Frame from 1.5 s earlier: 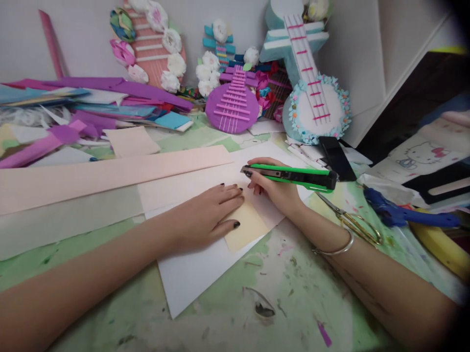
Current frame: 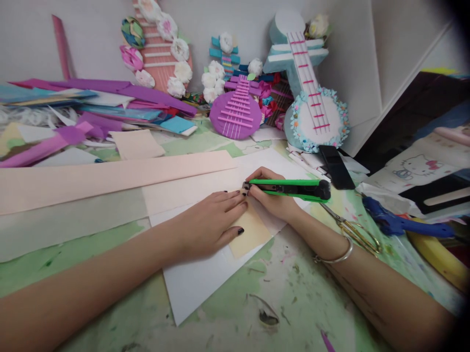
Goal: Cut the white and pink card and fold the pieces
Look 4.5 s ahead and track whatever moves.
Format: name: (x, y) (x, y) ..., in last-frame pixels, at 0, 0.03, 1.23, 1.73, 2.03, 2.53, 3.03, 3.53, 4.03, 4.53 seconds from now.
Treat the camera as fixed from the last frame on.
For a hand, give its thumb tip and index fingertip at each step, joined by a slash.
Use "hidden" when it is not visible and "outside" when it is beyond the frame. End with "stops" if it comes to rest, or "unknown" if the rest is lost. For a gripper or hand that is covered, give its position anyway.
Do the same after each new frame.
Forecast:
green and black utility knife: (288, 188) (288, 188) (290, 189) (290, 189) (291, 189) (292, 189) (295, 188) stops
right hand: (252, 187)/(249, 184) (252, 187)/(249, 184) (253, 189)/(249, 185) (254, 189)/(251, 186) (254, 190)/(250, 187) (255, 191)/(252, 188) (256, 191)/(252, 188) (255, 193)/(253, 190) stops

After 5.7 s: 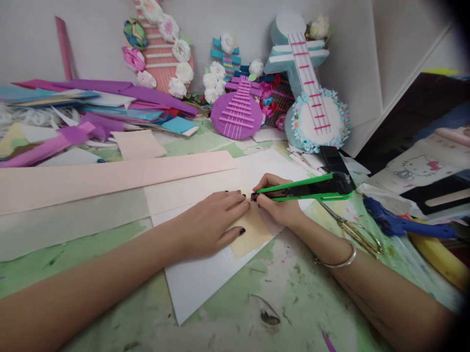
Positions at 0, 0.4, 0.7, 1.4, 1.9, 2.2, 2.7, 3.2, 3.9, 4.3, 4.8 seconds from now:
green and black utility knife: (302, 188) (303, 191) (304, 193) (306, 194) (302, 194) (302, 203) (308, 220) (308, 223) (313, 222) stops
left hand: (243, 228)/(250, 212) (243, 228)/(251, 210) (243, 228)/(251, 212) (243, 228)/(250, 213) (243, 228)/(251, 214) (243, 229)/(251, 215) (243, 228)/(253, 214) (243, 227)/(252, 216) (242, 227)/(251, 221) stops
right hand: (259, 197)/(259, 196) (260, 198)/(259, 196) (260, 198)/(259, 197) (260, 200)/(260, 200) (259, 200)/(260, 199) (260, 206)/(259, 203) (264, 210)/(262, 205) (264, 212)/(263, 207) (267, 213)/(266, 209) stops

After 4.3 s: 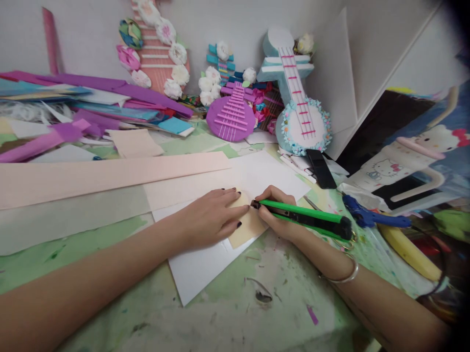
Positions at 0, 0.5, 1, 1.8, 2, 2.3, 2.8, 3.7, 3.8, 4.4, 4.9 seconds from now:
green and black utility knife: (301, 215) (303, 215) (306, 216) (301, 211) (300, 209) (299, 207) (301, 210) (308, 231) (309, 232) (310, 237) (315, 240)
right hand: (261, 209)/(260, 205) (261, 209)/(260, 205) (263, 211)/(262, 207) (264, 210)/(264, 208) (264, 210)/(265, 207) (263, 210)/(264, 207) (264, 210)/(265, 208) (267, 214)/(266, 211) (268, 214)/(268, 211) (269, 218)/(267, 214) (271, 221)/(269, 216)

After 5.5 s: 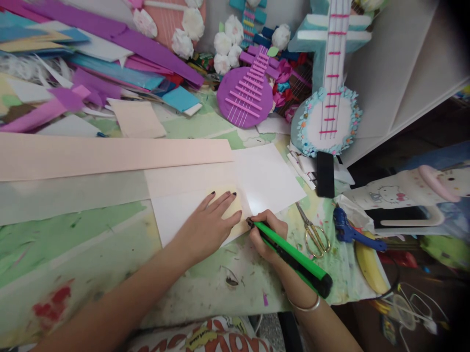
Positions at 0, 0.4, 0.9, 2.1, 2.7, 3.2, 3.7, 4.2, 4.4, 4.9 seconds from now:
green and black utility knife: (289, 255) (291, 259) (295, 261) (280, 180) (250, 171) (251, 172) (249, 167) (244, 173) stops
left hand: (230, 224)/(239, 216) (230, 224)/(239, 216) (230, 224)/(238, 215) (232, 223)/(239, 212) (236, 223)/(238, 201) stops
right hand: (257, 230)/(254, 225) (257, 231)/(255, 227) (259, 234)/(257, 232) (247, 182)/(243, 170) (222, 176)/(224, 175) (223, 175)/(226, 175) (227, 174)/(227, 170) (218, 181)/(218, 177) stops

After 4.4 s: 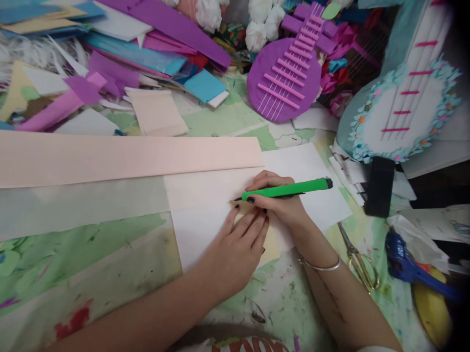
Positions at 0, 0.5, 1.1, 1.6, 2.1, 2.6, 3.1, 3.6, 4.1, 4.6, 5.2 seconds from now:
right hand: (249, 198)/(249, 194) (250, 199)/(249, 195) (253, 197)/(251, 194) (252, 197)/(252, 195) (256, 193)/(258, 194) stops

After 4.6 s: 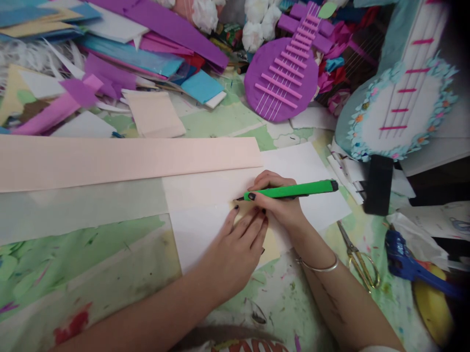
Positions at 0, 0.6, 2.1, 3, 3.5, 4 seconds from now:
green and black utility knife: (288, 192) (291, 190) (298, 189) (305, 186) (308, 185) (311, 184)
right hand: (251, 195)/(253, 197) (255, 194)/(256, 195) (261, 191)/(263, 193) (266, 189)/(269, 191) (269, 189)/(272, 192) (272, 189)/(276, 191)

